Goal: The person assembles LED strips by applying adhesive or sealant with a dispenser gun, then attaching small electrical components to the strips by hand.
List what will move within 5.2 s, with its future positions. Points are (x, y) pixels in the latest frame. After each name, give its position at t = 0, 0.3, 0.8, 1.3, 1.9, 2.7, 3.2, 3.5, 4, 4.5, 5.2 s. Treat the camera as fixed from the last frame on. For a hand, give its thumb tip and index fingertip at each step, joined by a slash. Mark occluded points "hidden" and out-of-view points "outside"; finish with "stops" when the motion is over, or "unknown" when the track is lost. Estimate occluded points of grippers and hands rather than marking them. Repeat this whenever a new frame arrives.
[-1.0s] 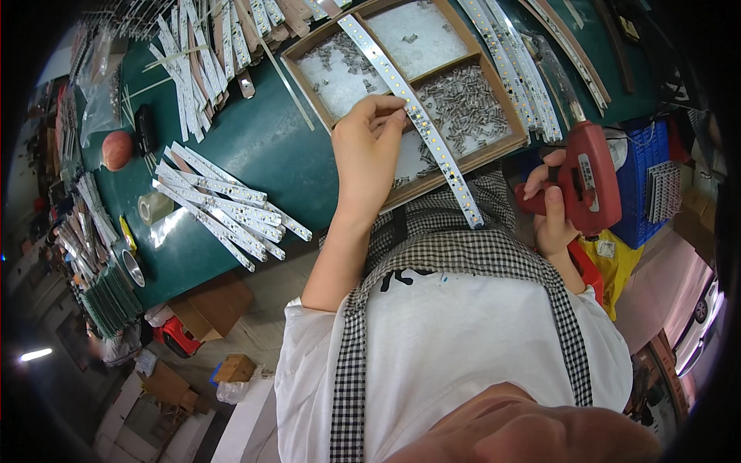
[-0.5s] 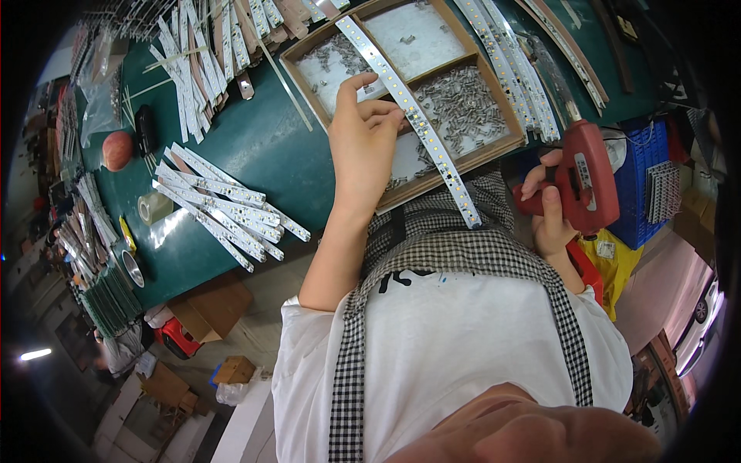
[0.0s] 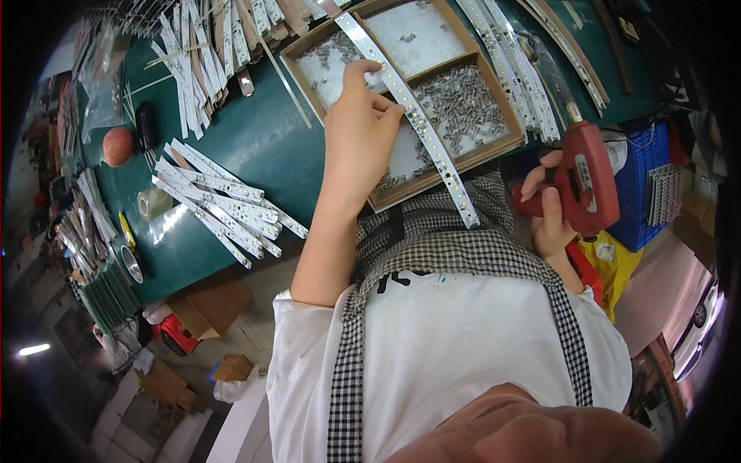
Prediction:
red soldering gun: (580, 180) (578, 182) (586, 181) (591, 187) (590, 182) (586, 177) (585, 176) (585, 177) (585, 179) (580, 183) (538, 186)
left hand: (395, 108)/(377, 73) (398, 111)/(385, 80) (392, 130)/(386, 107) (393, 121)/(390, 107) (393, 116)/(393, 108) (395, 104)/(387, 89) (396, 106)/(387, 93) (396, 107)/(386, 95) (399, 107)/(396, 91) (404, 110)/(390, 91) (398, 115)/(384, 87)

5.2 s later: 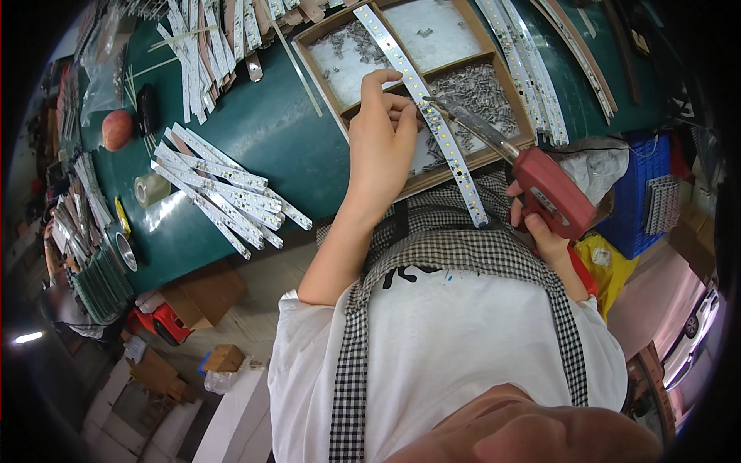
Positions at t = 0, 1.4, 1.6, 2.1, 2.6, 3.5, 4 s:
red soldering gun: (546, 189) (531, 191) (546, 188) (612, 183) (616, 109) (560, 186) (586, 177)
long white LED strip: (430, 109) (430, 109) (430, 109) (427, 109) (403, 103) (419, 110) (434, 110)
left hand: (411, 109)/(398, 80) (412, 108)/(397, 82) (413, 107)/(397, 83) (411, 106)/(395, 80) (402, 129)/(375, 110) (426, 116)/(403, 103) (381, 116)/(376, 103)
right hand: (528, 215)/(521, 166) (506, 219)/(518, 156) (519, 214)/(528, 155) (583, 189)/(600, 150) (603, 116)/(631, 103) (515, 186)/(539, 154) (548, 174)/(561, 146)

